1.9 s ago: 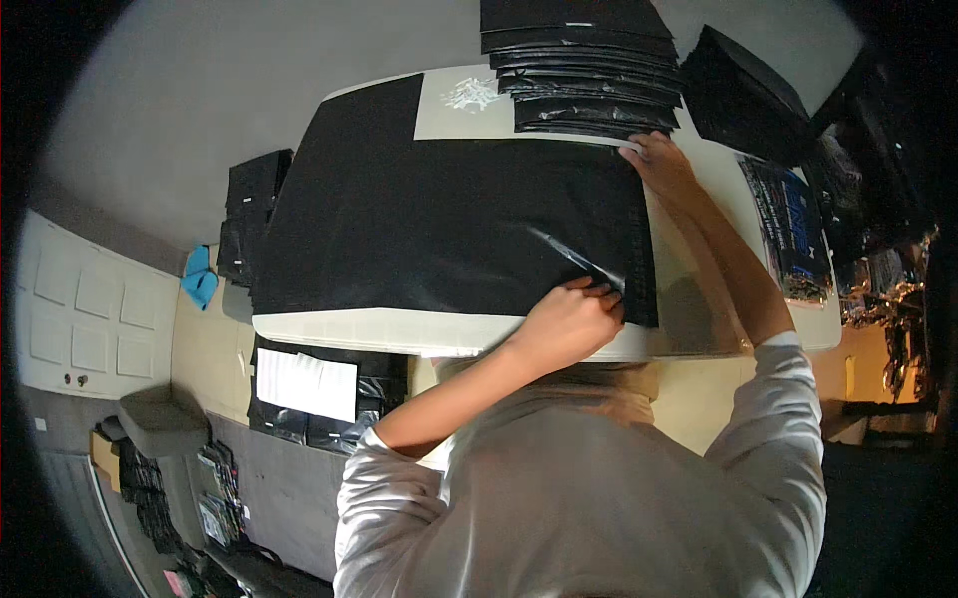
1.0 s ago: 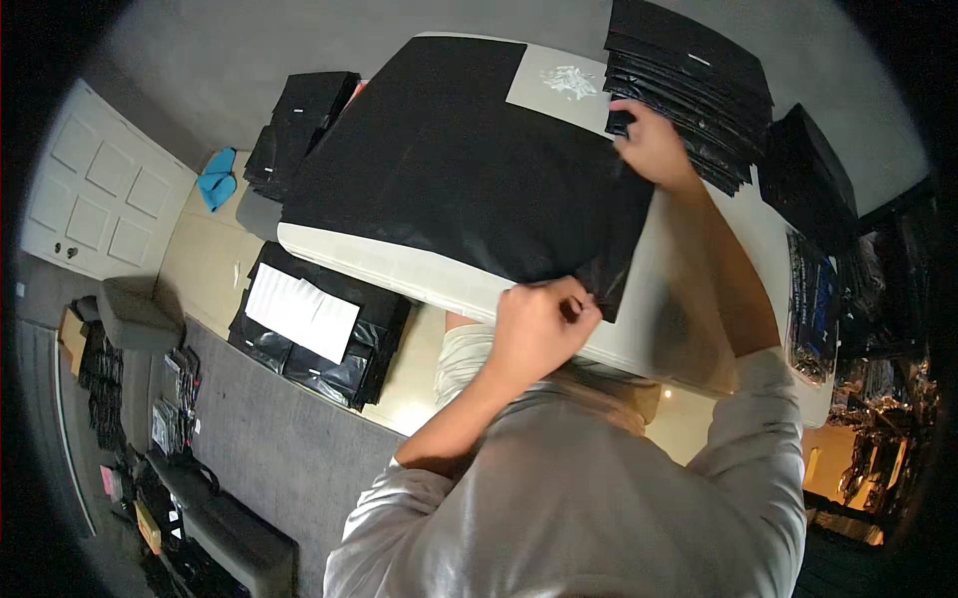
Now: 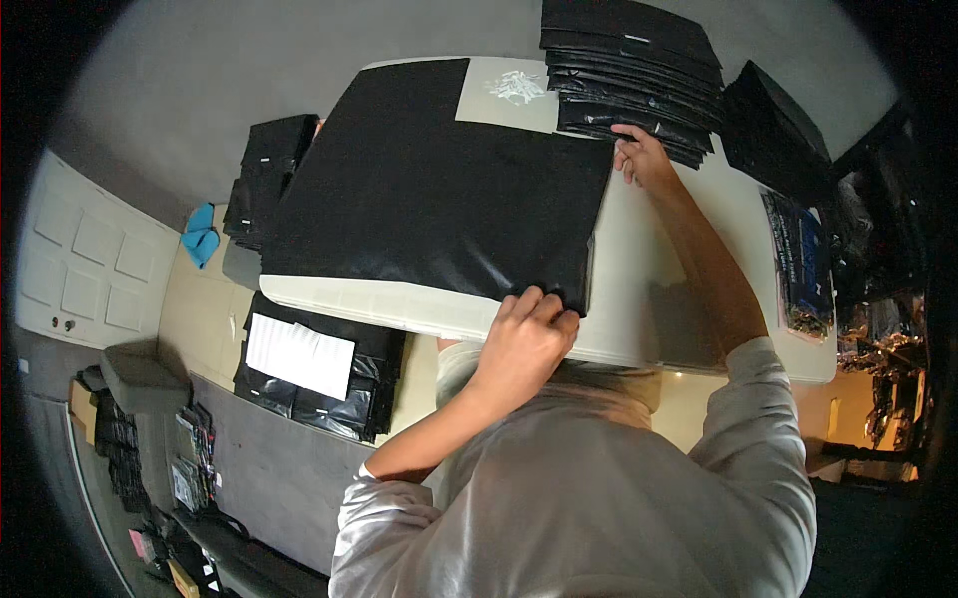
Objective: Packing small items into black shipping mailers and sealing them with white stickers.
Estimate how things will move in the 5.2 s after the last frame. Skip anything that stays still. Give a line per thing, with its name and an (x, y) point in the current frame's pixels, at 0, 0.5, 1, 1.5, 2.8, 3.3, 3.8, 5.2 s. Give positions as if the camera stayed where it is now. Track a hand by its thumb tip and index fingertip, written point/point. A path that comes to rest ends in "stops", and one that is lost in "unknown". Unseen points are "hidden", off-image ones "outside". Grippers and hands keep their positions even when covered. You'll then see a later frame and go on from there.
left hand: (568, 335)/(567, 322) (590, 332)/(582, 318) (525, 286)/(534, 280) (532, 323)/(554, 295) (581, 315)/(558, 319) (502, 292)/(513, 269) (490, 308)/(507, 274) (575, 330)/(592, 305)
right hand: (617, 140)/(609, 132) (606, 145)/(604, 143) (609, 142)/(600, 141) (590, 147)/(596, 152) (589, 143)/(594, 152) (586, 142)/(600, 154) (580, 146)/(597, 154) (540, 187)/(570, 149)

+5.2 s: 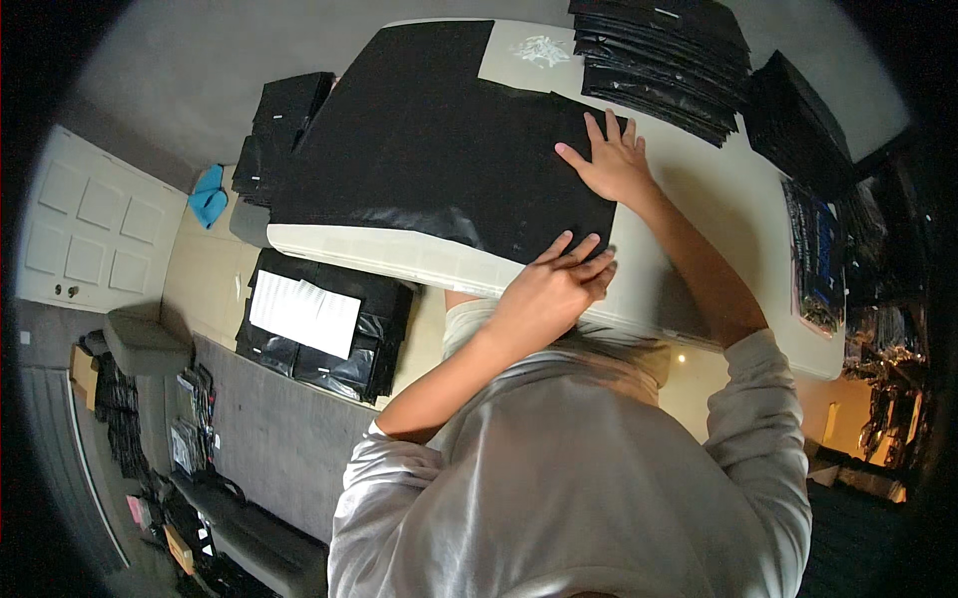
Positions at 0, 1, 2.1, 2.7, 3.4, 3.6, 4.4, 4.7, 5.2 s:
left hand: (590, 293)/(608, 269) (578, 290)/(587, 271) (546, 247)/(534, 205) (582, 255)/(568, 210) (636, 348)/(616, 271) (622, 325)/(601, 252) (611, 322)/(595, 257) (573, 248)/(534, 185) (548, 249)/(504, 187)
right hand: (559, 150)/(590, 115) (556, 148)/(592, 113) (598, 171)/(611, 128) (597, 176)/(611, 128) (597, 171)/(610, 124) (595, 172)/(610, 127) (591, 168)/(610, 124) (594, 165)/(615, 121) (604, 205)/(602, 143)

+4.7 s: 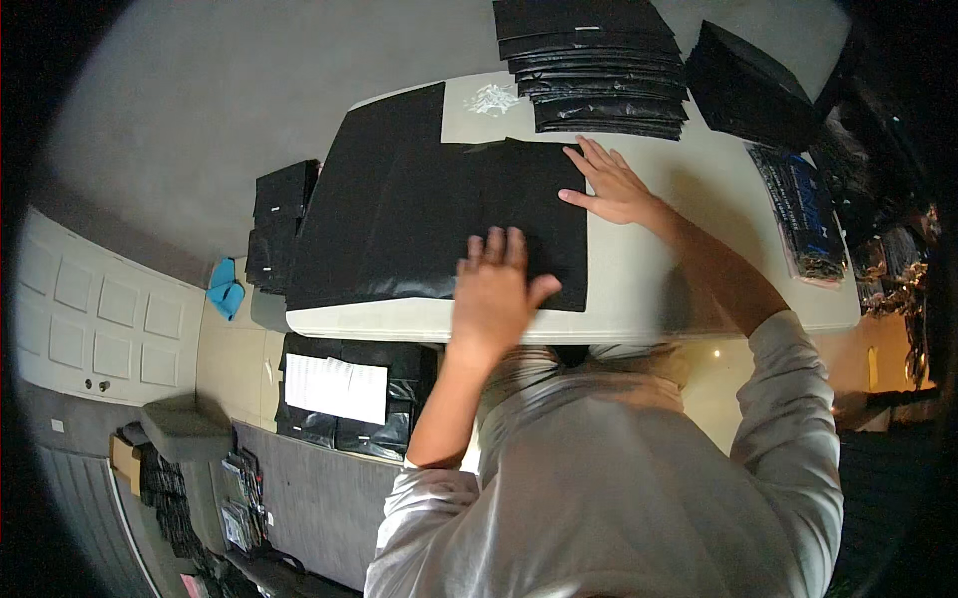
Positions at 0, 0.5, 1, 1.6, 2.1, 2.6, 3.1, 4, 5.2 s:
left hand: (555, 280)/(507, 232) (534, 287)/(483, 239) (528, 238)/(489, 190) (524, 203)/(495, 161) (518, 307)/(496, 234) (554, 321)/(545, 238) (595, 350)/(584, 257) (612, 368)/(590, 295) (582, 275)/(588, 226)
right hand: (563, 196)/(572, 147) (580, 231)/(563, 173) (574, 215)/(566, 164) (572, 222)/(569, 162) (570, 219)/(575, 158) (571, 216)/(573, 158) (569, 214)/(573, 157) (571, 175)/(578, 142) (581, 175)/(557, 149)

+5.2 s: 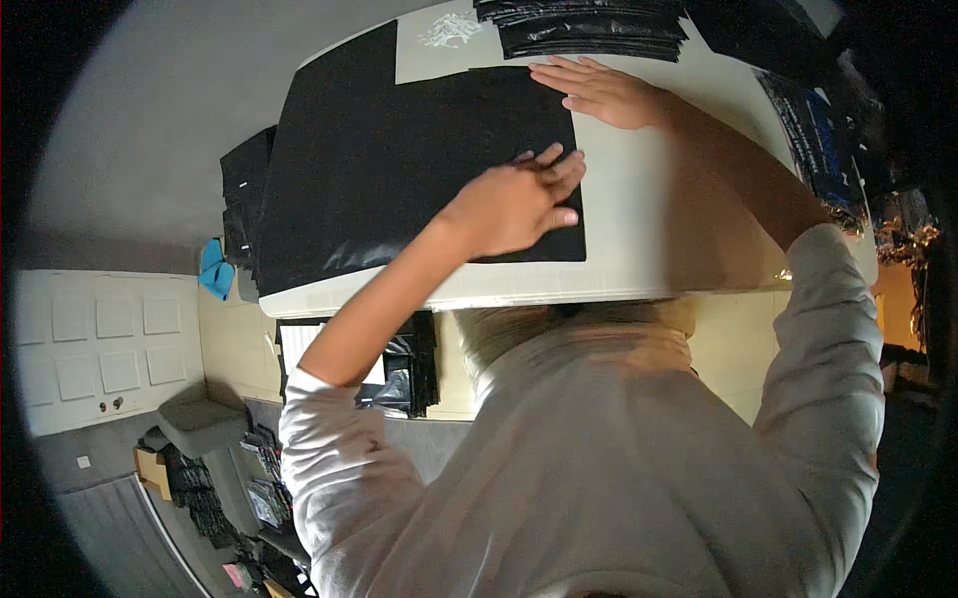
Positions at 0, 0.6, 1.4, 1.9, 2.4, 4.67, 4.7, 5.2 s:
black plastic mailer: (445, 164) (439, 163) (429, 164) (573, 155) (561, 163) (561, 144) stops
left hand: (574, 220)/(579, 163) (600, 245)/(569, 254) (586, 200)/(561, 206) (610, 181)/(598, 145) (563, 147)/(528, 93) (440, 89)/(425, 115) (440, 88)/(425, 115) (552, 110)/(548, 89)
right hand: (567, 103)/(537, 76) (558, 79)/(537, 62) (571, 99)/(599, 128) (677, 128)/(689, 154) (627, 95)/(658, 114) (633, 77)/(645, 82) (634, 76)/(647, 82) (565, 112)/(558, 93)

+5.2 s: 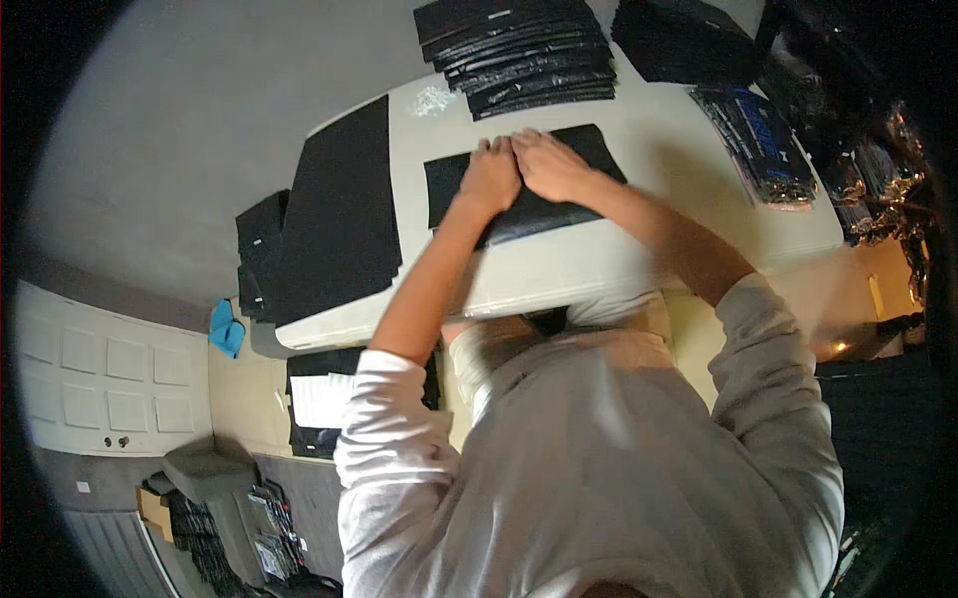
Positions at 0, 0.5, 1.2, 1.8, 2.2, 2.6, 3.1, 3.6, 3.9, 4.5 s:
small white sticker label: hidden hidden hidden hidden hidden (425, 118) (503, 189) (526, 210) stops
left hand: (512, 160)/(507, 143) (482, 177)/(427, 162) (515, 245)/(516, 209) (437, 208)/(441, 210) (440, 116)/(423, 122) (428, 116)/(420, 120) (516, 181)/(519, 180) (541, 204)/(544, 197) (501, 207)/(502, 200) (350, 321)/(352, 321)
right hand: (520, 159)/(515, 145) (572, 161)/(593, 122) (540, 253)/(543, 206) (621, 232)/(639, 200) (626, 220)/(636, 201) (631, 219)/(639, 204) (627, 221)/(638, 199) (622, 223)/(631, 204) (617, 236)/(626, 200) (515, 268)/(535, 212)

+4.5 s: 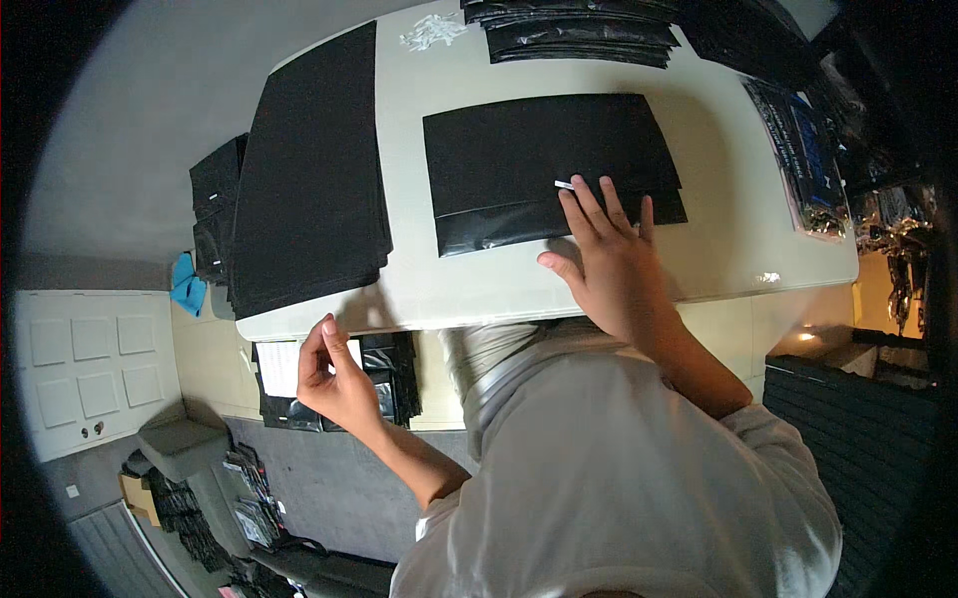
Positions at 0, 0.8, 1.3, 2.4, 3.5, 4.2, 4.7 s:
piece of clear tape: hidden hidden hidden hidden (548, 309) (556, 232) (580, 236)
left hand: (330, 321)/(331, 316) (338, 317)/(339, 311) (333, 319)/(334, 313) (437, 320)/(448, 324) (510, 292)/(526, 305) (534, 220)/(542, 228) (563, 229)/(573, 243)
right hand: (541, 261)/(572, 194) (543, 240)/(571, 193) (548, 238)/(569, 191) (645, 229)/(624, 254) (577, 314)/(570, 302) (611, 259)/(610, 261) (612, 268)/(612, 269)

